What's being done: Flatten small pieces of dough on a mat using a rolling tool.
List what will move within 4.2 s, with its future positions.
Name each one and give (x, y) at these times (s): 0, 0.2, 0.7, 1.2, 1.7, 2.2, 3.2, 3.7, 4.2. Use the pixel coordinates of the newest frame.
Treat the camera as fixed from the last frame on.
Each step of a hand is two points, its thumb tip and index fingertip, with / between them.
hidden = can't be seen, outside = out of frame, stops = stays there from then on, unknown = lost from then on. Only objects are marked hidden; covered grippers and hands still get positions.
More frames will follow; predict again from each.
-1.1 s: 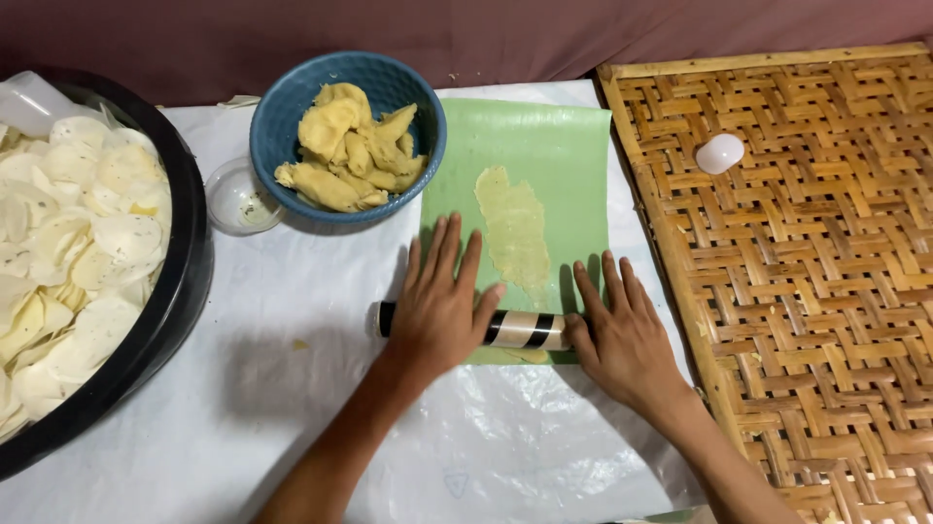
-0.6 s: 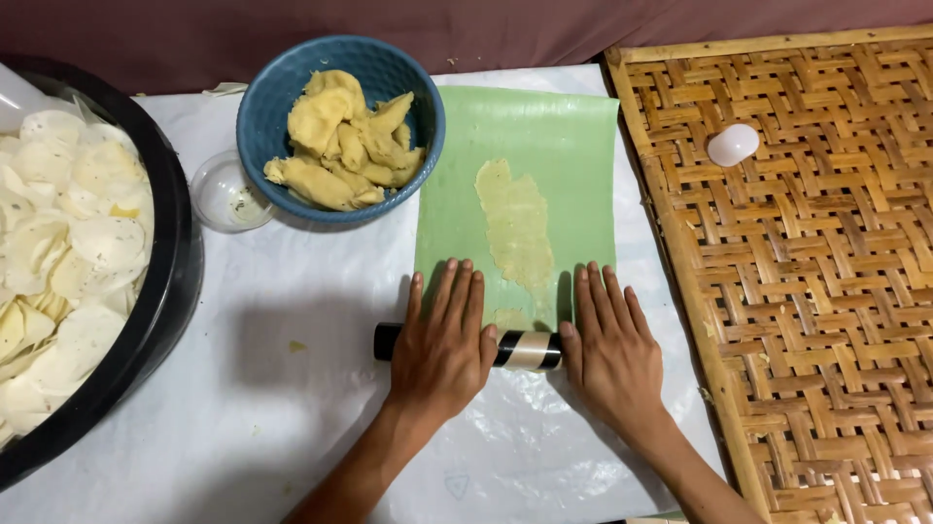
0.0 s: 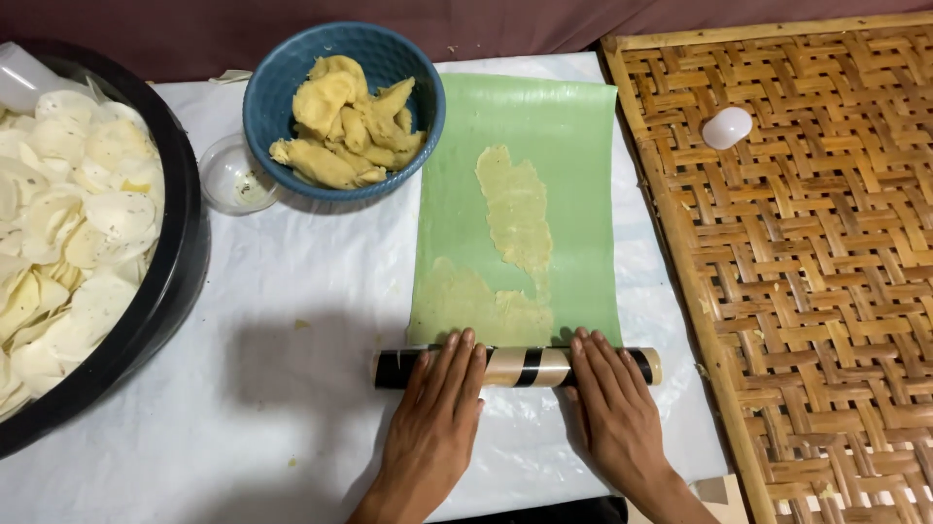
black-striped rolling pin: (518, 367) (516, 387) (517, 384) (512, 309) (520, 316) (523, 317) (528, 384) (491, 425) (481, 439)
left hand: (478, 398)/(482, 349) (453, 408)/(482, 386) (476, 400)/(475, 366) (488, 286)/(472, 249) (498, 299)/(474, 252) (502, 310)/(477, 260) (452, 418)/(480, 374) (424, 458)/(442, 435) (417, 457)/(435, 436)
right hand: (570, 389)/(573, 341) (573, 407)/(569, 375) (554, 410)/(563, 362) (560, 287)/(557, 247) (561, 306)/(573, 252) (564, 310)/(571, 258) (592, 411)/(587, 367) (583, 381)/(574, 371) (538, 347)/(523, 350)

